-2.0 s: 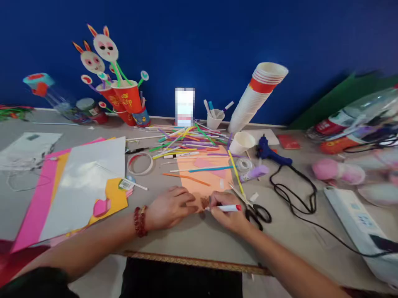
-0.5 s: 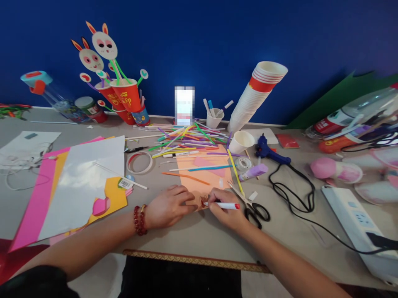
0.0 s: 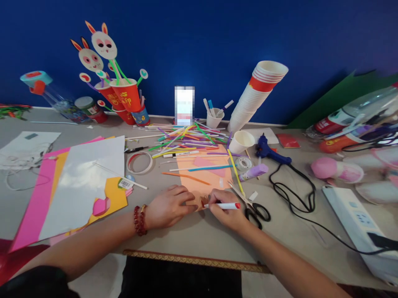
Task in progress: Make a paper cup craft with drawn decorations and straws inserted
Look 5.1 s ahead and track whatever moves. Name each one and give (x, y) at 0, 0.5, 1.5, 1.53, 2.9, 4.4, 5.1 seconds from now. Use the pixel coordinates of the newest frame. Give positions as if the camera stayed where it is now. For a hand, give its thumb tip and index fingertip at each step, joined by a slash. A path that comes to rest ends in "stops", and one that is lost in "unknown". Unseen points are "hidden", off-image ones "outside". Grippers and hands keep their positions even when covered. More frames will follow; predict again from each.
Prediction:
white marker with red end: (224, 206) (224, 205) (233, 202) (233, 202) (228, 204) stops

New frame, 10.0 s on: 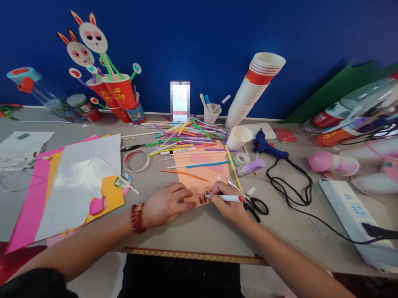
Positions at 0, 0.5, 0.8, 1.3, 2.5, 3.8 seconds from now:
white marker with red end: (227, 198) (228, 199) (228, 199) (227, 199) (227, 225) (206, 252)
left hand: (184, 207)/(196, 205) (184, 207)/(196, 205) (184, 207)/(196, 205) (184, 209)/(196, 204) (190, 212)/(193, 210) (198, 258)/(188, 248)
right hand: (213, 194)/(216, 201) (212, 195)/(217, 202) (213, 196)/(217, 202) (214, 197)/(218, 204) (213, 223)/(208, 223) (206, 257)/(203, 256)

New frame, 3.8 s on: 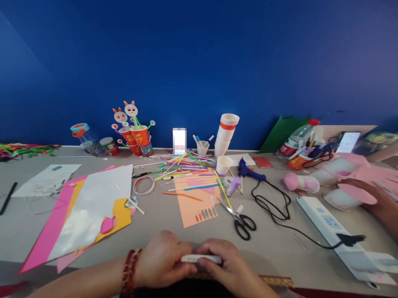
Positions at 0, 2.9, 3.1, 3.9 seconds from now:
white marker with red end: (201, 259) (169, 184) stops
black-handled scissors: (237, 218) (237, 218) (237, 218) (246, 221)
left hand: (195, 267)/(186, 261) (188, 229)/(190, 224) stops

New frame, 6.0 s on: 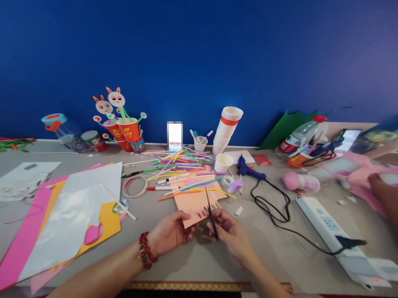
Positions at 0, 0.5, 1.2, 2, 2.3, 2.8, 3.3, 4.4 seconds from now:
black-handled scissors: (211, 215) (219, 239) (210, 235) (210, 234) (209, 234) (210, 235) (210, 235) (214, 235)
right hand: (209, 222)/(211, 220) (221, 248)/(216, 255) (209, 238)/(209, 249) (208, 237)/(209, 248) (208, 237)/(208, 248) (208, 237)/(208, 249) (209, 239)/(208, 251) (212, 239)/(217, 253)

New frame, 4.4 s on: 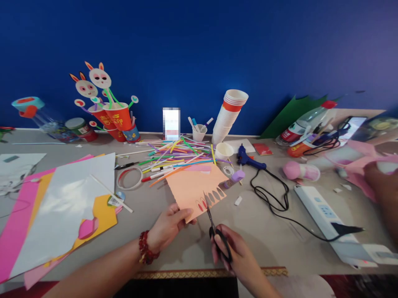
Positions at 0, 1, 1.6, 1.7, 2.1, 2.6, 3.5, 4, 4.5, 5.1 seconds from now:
black-handled scissors: (214, 228) (216, 225) (218, 226) (218, 226) (217, 227) (216, 226) (218, 224) (217, 225) (213, 236) (211, 233)
left hand: (196, 208)/(199, 205) (195, 210)/(198, 207) (194, 210)/(198, 206) (194, 210)/(197, 206) (190, 214)/(194, 208) (190, 214)/(195, 206) (188, 217)/(194, 210) (187, 214)/(193, 215) stops
right hand: (212, 231)/(216, 244) (214, 231)/(228, 242) (216, 230)/(229, 242) (217, 231)/(229, 242) (217, 233)/(228, 240) (216, 232)/(227, 239) (218, 230)/(230, 231) (217, 231)/(227, 236) (213, 242)/(223, 250) (209, 240)/(223, 246)

